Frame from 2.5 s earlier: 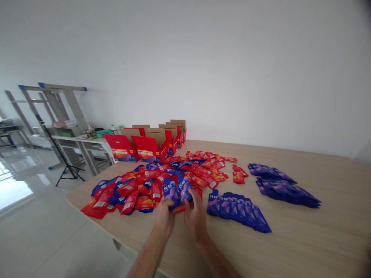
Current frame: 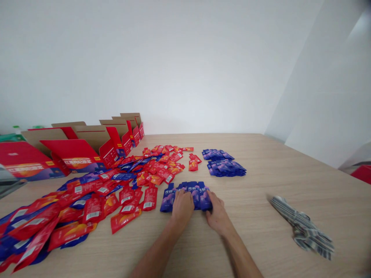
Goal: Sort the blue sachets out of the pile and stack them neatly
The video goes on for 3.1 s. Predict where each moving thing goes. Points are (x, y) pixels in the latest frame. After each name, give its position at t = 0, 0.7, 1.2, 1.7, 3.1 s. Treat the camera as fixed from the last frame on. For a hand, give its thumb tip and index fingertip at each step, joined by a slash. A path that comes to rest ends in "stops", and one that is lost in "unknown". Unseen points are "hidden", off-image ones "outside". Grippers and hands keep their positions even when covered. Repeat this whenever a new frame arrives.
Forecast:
left hand: (191, 195)/(193, 197) (199, 211)/(203, 198) (175, 199)/(178, 187) (133, 184)/(137, 175) (133, 166)/(129, 159)
right hand: (210, 212)/(208, 192) (210, 209)/(207, 195) (184, 199)/(180, 189) (143, 184)/(140, 181) (143, 168)/(142, 172)

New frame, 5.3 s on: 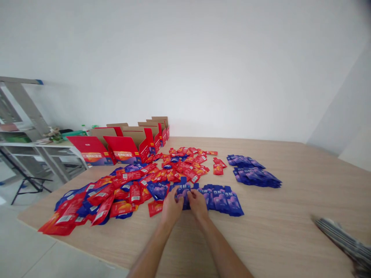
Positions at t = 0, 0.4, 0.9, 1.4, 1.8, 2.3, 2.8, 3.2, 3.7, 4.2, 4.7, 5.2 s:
blue sachet: (183, 193) (206, 194) (212, 194) (209, 194) (209, 194) (209, 194) hidden hidden hidden hidden hidden hidden
blue sachet: hidden (174, 195) (174, 195) (174, 195) (174, 188) (171, 189) (192, 196) (199, 193) (200, 192) (198, 191) (198, 191) hidden
blue sachet: (158, 190) (158, 190) (158, 190) (158, 190) (158, 190) (158, 190) (158, 190) (158, 190) (158, 190) (171, 187) (172, 190) (199, 192)
left hand: (180, 196)/(178, 187) (202, 197)/(202, 190) (208, 214)/(210, 195) (207, 211)/(211, 197) (184, 197)/(183, 190) (169, 192)/(171, 190) (182, 197)/(186, 190) (193, 199)/(195, 190) (197, 205)/(200, 195) (181, 196)/(183, 189) (176, 195)/(181, 193) (197, 203)/(201, 196)

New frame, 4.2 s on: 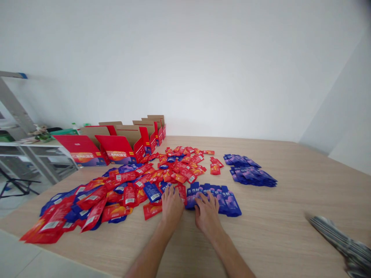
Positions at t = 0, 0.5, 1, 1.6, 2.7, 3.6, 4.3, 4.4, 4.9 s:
blue sachet: (168, 189) (169, 192) (197, 195) (231, 198) (227, 199) (226, 202) stops
blue sachet: (152, 192) (152, 192) (152, 192) (152, 192) (152, 192) (151, 191) (158, 189) (167, 190) (179, 189)
left hand: (178, 198)/(180, 190) (173, 196)/(178, 195) (194, 205)/(199, 198) (228, 208)/(234, 203) (221, 212)/(226, 200) (162, 199)/(160, 189) (155, 199)/(160, 192) (161, 200)/(165, 193) (177, 195)/(175, 193)
right hand: (199, 207)/(195, 200) (191, 204)/(187, 198) unknown

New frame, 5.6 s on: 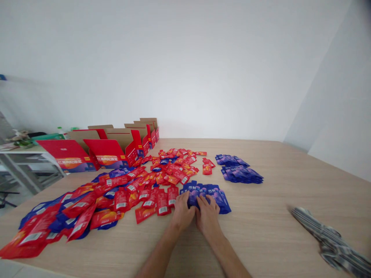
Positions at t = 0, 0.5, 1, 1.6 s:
left hand: (191, 207)/(188, 192) (192, 210)/(194, 194) (191, 209)/(195, 195) (165, 186)/(166, 178)
right hand: (198, 207)/(196, 198) (199, 207)/(198, 198) (199, 207)/(195, 197) (171, 186)/(169, 181)

